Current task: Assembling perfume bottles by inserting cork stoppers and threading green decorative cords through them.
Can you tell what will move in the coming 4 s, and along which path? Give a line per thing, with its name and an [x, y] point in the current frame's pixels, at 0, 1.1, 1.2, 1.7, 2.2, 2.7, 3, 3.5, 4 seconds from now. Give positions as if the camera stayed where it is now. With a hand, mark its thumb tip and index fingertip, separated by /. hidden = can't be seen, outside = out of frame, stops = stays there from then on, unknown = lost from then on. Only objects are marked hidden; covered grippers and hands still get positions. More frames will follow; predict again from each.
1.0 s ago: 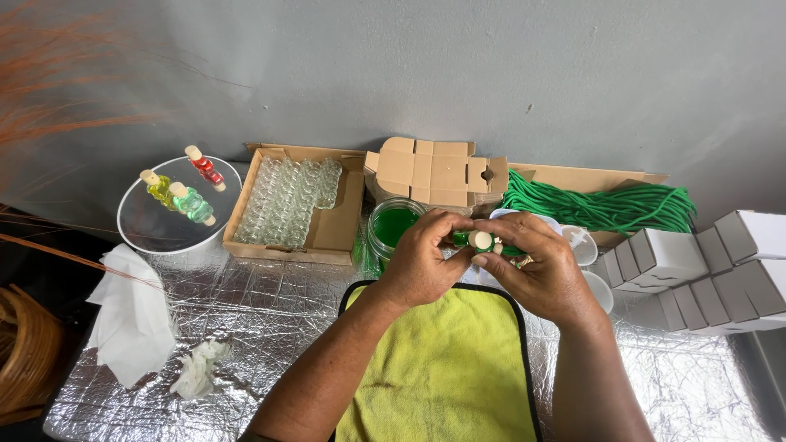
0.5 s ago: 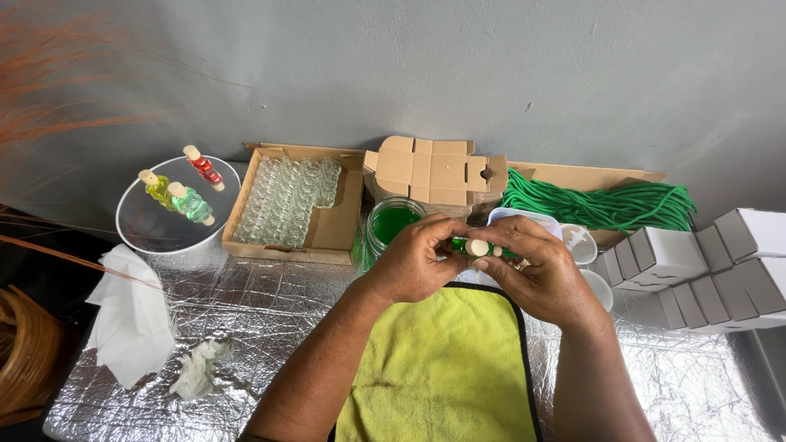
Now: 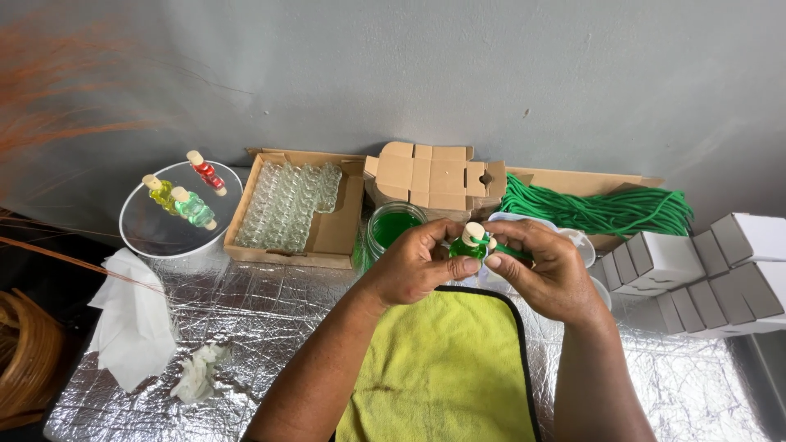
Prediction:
green perfume bottle with wooden cap and green cord: [470, 243] [479, 252] [477, 253] [462, 288] [470, 293] stops
left hand: [482, 265]/[480, 243] [484, 269]/[474, 227] [482, 283]/[475, 226] [431, 321]/[430, 301] [434, 327]/[432, 315] [436, 328]/[432, 315] [437, 332]/[433, 317] [436, 335]/[435, 321] [441, 337]/[436, 323]
right hand: [485, 257]/[485, 222] [471, 259]/[473, 225] [468, 263]/[472, 231] [462, 295]/[458, 272] [471, 301]/[470, 276] [466, 246]/[465, 229] [443, 212]/[442, 181] [449, 201]/[451, 177] [448, 186]/[462, 197]

